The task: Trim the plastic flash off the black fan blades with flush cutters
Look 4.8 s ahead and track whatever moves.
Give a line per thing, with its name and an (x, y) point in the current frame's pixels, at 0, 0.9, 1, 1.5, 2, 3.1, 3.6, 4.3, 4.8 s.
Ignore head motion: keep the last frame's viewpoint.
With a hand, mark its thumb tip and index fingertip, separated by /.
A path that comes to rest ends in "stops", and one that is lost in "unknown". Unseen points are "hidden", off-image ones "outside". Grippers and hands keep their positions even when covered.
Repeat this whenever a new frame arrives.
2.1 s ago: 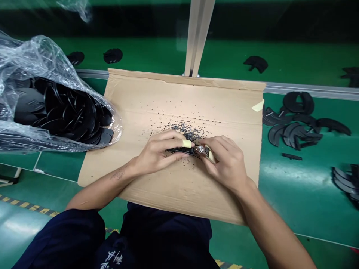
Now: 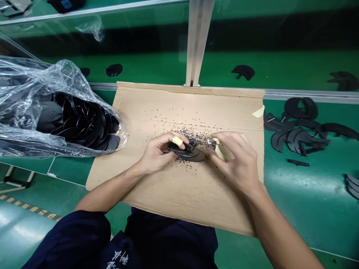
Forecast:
flush cutters with yellow-taped handles: (216, 148) (204, 157) (204, 158) (216, 149) (214, 154) (232, 153) (226, 145) (221, 143) (216, 152)
black fan blade and disc assembly: (186, 152) (189, 163) (189, 163) (180, 131) (161, 73) (146, 75) stops
curved black fan blade: (243, 72) (243, 72) (243, 72) (243, 72) (243, 72) (250, 133) (199, 149) (195, 147) (196, 172)
black plastic disc: hidden hidden hidden hidden hidden hidden hidden (114, 120) (190, 149)
left hand: (182, 148)/(183, 148) (185, 157)/(183, 158) (185, 157)/(183, 159) (173, 128)/(171, 129) (159, 71)/(160, 71) (231, 126)/(222, 129) (109, 131)/(110, 125) (112, 116)/(115, 115) (179, 154)/(185, 157)
right hand: (210, 148)/(207, 137) (205, 157)/(198, 143) (205, 158)/(199, 143) (209, 147)/(210, 140) (213, 149)/(211, 138) (231, 151)/(230, 134) (205, 142)/(211, 137) (203, 141)/(210, 141) (198, 154)/(204, 155)

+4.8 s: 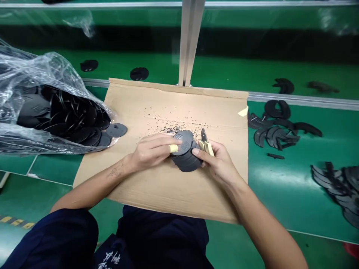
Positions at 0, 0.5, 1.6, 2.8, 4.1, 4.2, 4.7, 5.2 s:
flush cutters with yellow-taped handles: (206, 144) (205, 143) (208, 144) (195, 160) (191, 154) (191, 155) (194, 151) (194, 159)
curved black fan blade: (188, 160) (188, 156) (189, 155) (180, 157) (171, 154) (171, 155) (173, 156) (175, 151)
black plastic disc: (183, 142) (185, 147) (188, 149) (175, 154) (168, 152) (168, 152) (170, 153) (173, 148)
left hand: (173, 147)/(179, 150) (173, 152)/(181, 153) (173, 152)/(179, 153) (177, 157)/(182, 146) (177, 158)/(180, 149) (177, 158)/(181, 150) (179, 159)/(182, 150) (173, 150)/(177, 145)
right hand: (191, 146)/(196, 149) (190, 146)/(197, 149) (191, 145)/(199, 149) (183, 157)/(181, 154) (187, 152)/(182, 145) (189, 151)/(183, 145) (192, 148)/(186, 145) (187, 154)/(184, 153)

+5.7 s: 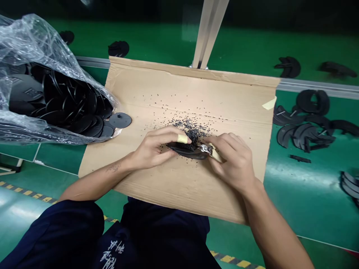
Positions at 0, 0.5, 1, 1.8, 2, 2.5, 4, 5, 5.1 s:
flush cutters with yellow-taped handles: (211, 152) (208, 154) (206, 156) (221, 152) (216, 158) (229, 156) (204, 151) (237, 156) (224, 161)
curved black fan blade: (188, 151) (190, 156) (191, 159) (192, 160) (192, 163) (192, 131) (157, 53) (138, 52) (138, 52)
black plastic disc: (186, 149) (188, 154) (189, 158) (189, 158) (189, 161) (190, 131) (157, 51) (138, 51) (138, 51)
curved black fan blade: (288, 66) (288, 66) (288, 66) (288, 66) (288, 66) (288, 66) (288, 66) (268, 116) (238, 163)
left hand: (179, 146)/(191, 142) (182, 150)/(192, 148) (184, 154)/(196, 150) (185, 155)/(195, 152) (185, 157)/(194, 154) (172, 128)/(182, 126) (161, 47)/(162, 44) (231, 106)/(225, 110) (213, 137)/(206, 140)
right hand: (211, 145)/(203, 141) (207, 147)/(203, 140) (212, 146)/(205, 143) (201, 148)/(201, 148) (196, 153)/(198, 154) (209, 148)/(211, 155) (205, 150)/(205, 150) (236, 146)/(240, 126) (226, 151)/(219, 140)

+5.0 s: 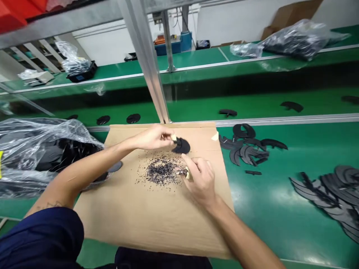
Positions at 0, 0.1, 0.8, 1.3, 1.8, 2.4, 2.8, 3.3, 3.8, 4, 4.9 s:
flush cutters with yellow-taped handles: (185, 173) (177, 178) (180, 166) (177, 169) (176, 172) (171, 173) (171, 173) (171, 176) (171, 178) (170, 178) (167, 180)
curved black fan blade: (181, 146) (167, 171) (173, 168) (168, 174) (168, 173) (163, 177) (163, 177) (160, 177) (157, 177) (156, 177) (156, 180)
black plastic disc: (116, 166) (115, 165) (115, 158) (154, 168) (153, 173) (159, 176) (159, 175) (157, 176) (155, 177) (154, 177) (154, 180)
left hand: (174, 143)/(174, 145) (166, 162)/(165, 166) (114, 160)/(118, 154) (152, 167)/(152, 155) (152, 168)/(151, 163) (158, 172)/(148, 173) (158, 172)/(157, 175) (158, 177)/(158, 174) (157, 178)/(157, 173) (156, 179)/(156, 169) (153, 181)/(155, 173)
right hand: (185, 167)/(178, 153) (179, 172)/(169, 164) (163, 163)/(174, 164) (160, 170)/(166, 169) (161, 168)/(166, 165) (156, 173)/(166, 174) (153, 176)/(167, 176) (156, 178)/(162, 175) (160, 178)/(158, 175) (160, 177)/(158, 175) (156, 181)/(157, 179)

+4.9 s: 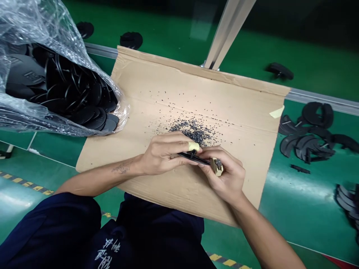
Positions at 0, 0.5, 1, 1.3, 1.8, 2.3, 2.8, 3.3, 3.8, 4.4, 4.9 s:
flush cutters with yellow-taped handles: (217, 167) (219, 165) (224, 171) (216, 171) (213, 174) (233, 157) (218, 149) (211, 154) (212, 157) (217, 153) (218, 172)
curved black fan blade: (194, 158) (192, 155) (192, 164) (188, 168) (186, 167) (188, 148) (189, 143) (189, 149) (189, 150) (187, 137) (187, 147)
black plastic disc: (191, 156) (189, 154) (190, 161) (187, 167) (185, 165) (185, 147) (186, 141) (188, 147) (187, 148) (185, 136) (185, 146)
left hand: (199, 164)/(201, 153) (199, 162)/(201, 149) (198, 159)/(198, 158) (199, 165)/(194, 163) (198, 163)/(194, 161) (196, 156)/(201, 145) (192, 145)/(198, 138) (192, 149)/(202, 143) (193, 152)/(201, 146) (190, 138)/(191, 128) (190, 148)/(198, 144)
right hand: (197, 160)/(198, 159) (199, 158)/(199, 155) (202, 163)/(202, 162) (199, 164)/(197, 163) (201, 163)/(196, 162) (210, 156)/(217, 146) (208, 151)/(213, 130) (205, 153)/(207, 138) (208, 156)/(204, 145) (204, 155)/(205, 141) (203, 167)/(205, 150)

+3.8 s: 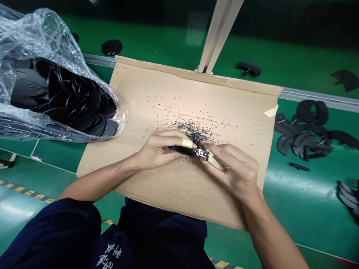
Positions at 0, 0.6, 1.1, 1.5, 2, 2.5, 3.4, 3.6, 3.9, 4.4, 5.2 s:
flush cutters with yellow-taped handles: (209, 158) (213, 154) (214, 171) (209, 156) (209, 158) (209, 159) (218, 148) (215, 148) (213, 148) (208, 148) (239, 141)
curved black fan blade: (185, 151) (183, 139) (183, 148) (189, 153) (189, 157) (189, 160) (186, 139) (172, 88) (169, 54) (159, 50) (159, 50)
black plastic disc: (183, 149) (181, 139) (181, 148) (187, 151) (187, 155) (188, 158) (184, 138) (171, 88) (169, 53) (159, 50) (159, 50)
curved black fan blade: (248, 69) (248, 69) (248, 69) (248, 69) (248, 69) (248, 69) (248, 69) (248, 69) (248, 69) (280, 61) (232, 167)
left hand: (190, 153)/(197, 147) (186, 140)/(187, 130) (187, 150)/(194, 145) (186, 150)/(195, 147) (187, 152)/(197, 150) (187, 154)/(197, 151) (187, 140)/(192, 134) (171, 70)/(181, 81) (172, 53)/(175, 51) (238, 71)/(237, 73) (132, 113)/(132, 117)
right hand: (205, 157)/(200, 146) (201, 156)/(202, 143) (200, 167)/(201, 150) (204, 155)/(201, 142) (204, 157)/(202, 144) (206, 158)/(203, 144) (214, 146)/(215, 137) (214, 146)/(214, 138) (211, 149)/(213, 139) (205, 151)/(209, 141) (215, 143)/(218, 142)

